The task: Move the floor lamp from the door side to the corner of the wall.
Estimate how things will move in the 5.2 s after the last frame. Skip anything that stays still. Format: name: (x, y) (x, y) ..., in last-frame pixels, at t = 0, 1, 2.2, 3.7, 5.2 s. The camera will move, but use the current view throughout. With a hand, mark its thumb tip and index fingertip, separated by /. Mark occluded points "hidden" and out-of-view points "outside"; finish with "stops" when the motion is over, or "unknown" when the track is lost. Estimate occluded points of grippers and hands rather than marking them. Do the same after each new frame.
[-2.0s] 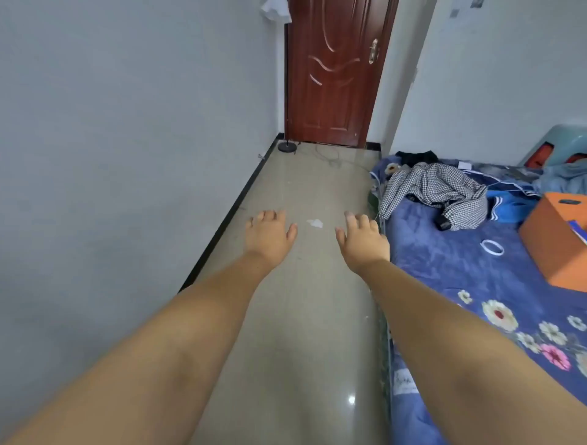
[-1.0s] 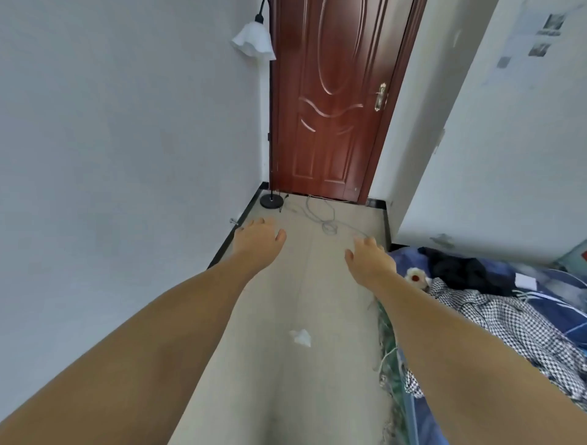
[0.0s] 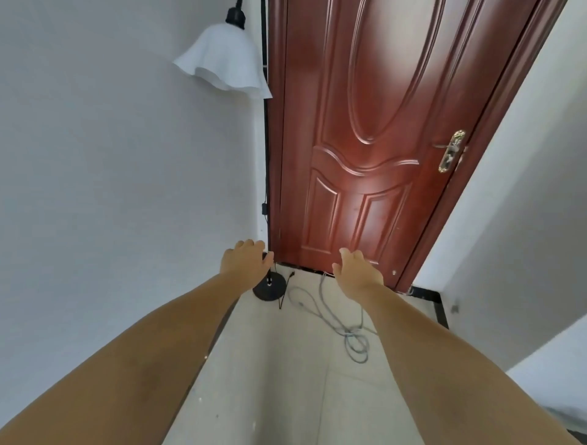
black floor lamp with white shade: (266, 170) (266, 170) (264, 182) outside hidden
black power cord with switch and plug: (281, 301) (281, 301) (253, 239) outside hidden
left hand: (269, 249)/(260, 247) (273, 211)/(270, 220) (270, 190)/(269, 194) (165, 415)/(220, 399) unknown
right hand: (337, 261)/(342, 249) (303, 212)/(304, 213) (262, 225)/(263, 227) (222, 444)/(230, 429) unknown

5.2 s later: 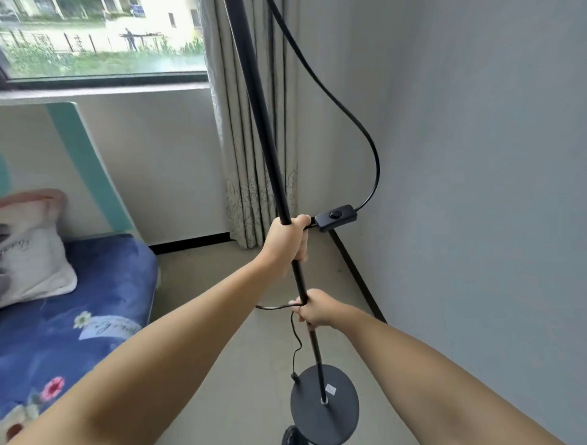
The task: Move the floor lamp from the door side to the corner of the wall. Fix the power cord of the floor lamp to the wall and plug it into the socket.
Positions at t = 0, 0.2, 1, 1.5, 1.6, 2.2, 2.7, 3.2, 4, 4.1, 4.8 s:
black floor lamp with white shade: (283, 209) (273, 176) (325, 137) (330, 161) (330, 156) (318, 169) stops
black power cord with switch and plug: (312, 225) (296, 185) (330, 143) (334, 166) (335, 161) (320, 201) (338, 205) (351, 193) (357, 197) (357, 199) (365, 202)
left hand: (305, 225)/(293, 231) (290, 180)/(277, 179) (327, 131)/(317, 127) (333, 154)/(324, 154) (334, 152)/(324, 152) (316, 171)/(316, 175) (342, 185)/(343, 192) (351, 190)/(348, 194) (356, 189)/(354, 196) (356, 189)/(354, 196) (360, 194)/(358, 201)
right hand: (296, 309)/(298, 315) (283, 255)/(284, 256) (304, 171)/(305, 173) (314, 185)/(312, 184) (316, 180)/(314, 182) (338, 203)/(333, 208) (341, 225)/(341, 224) (354, 193)/(353, 199) (354, 207)/(349, 209) (355, 213)/(350, 216) (378, 210)/(377, 219)

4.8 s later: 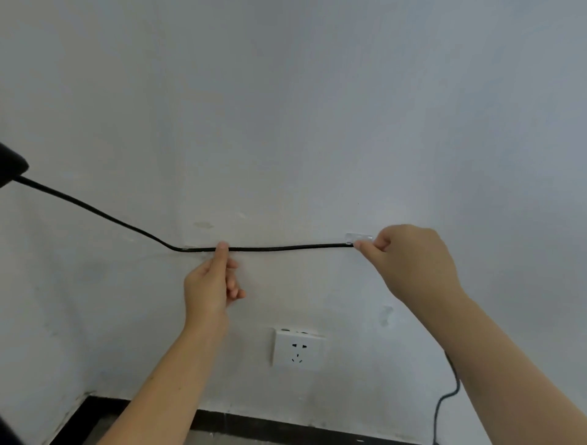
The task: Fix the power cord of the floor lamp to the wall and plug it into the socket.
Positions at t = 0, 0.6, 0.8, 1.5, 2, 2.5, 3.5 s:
black power cord with switch and plug: (280, 248) (309, 244) (316, 242) (335, 237) (329, 230) (344, 220) (353, 210)
left hand: (225, 242)/(236, 265) (264, 240)/(280, 256) (269, 240)/(284, 258) (393, 294)/(384, 316) (321, 384)/(336, 386) (282, 412)/(285, 429) (295, 401)/(298, 405)
right hand: (361, 234)/(387, 260) (392, 262)/(385, 282) (375, 304)/(355, 315) (401, 338)/(391, 352) (338, 376)/(329, 401) (335, 401)/(332, 408) (354, 401)/(349, 410)

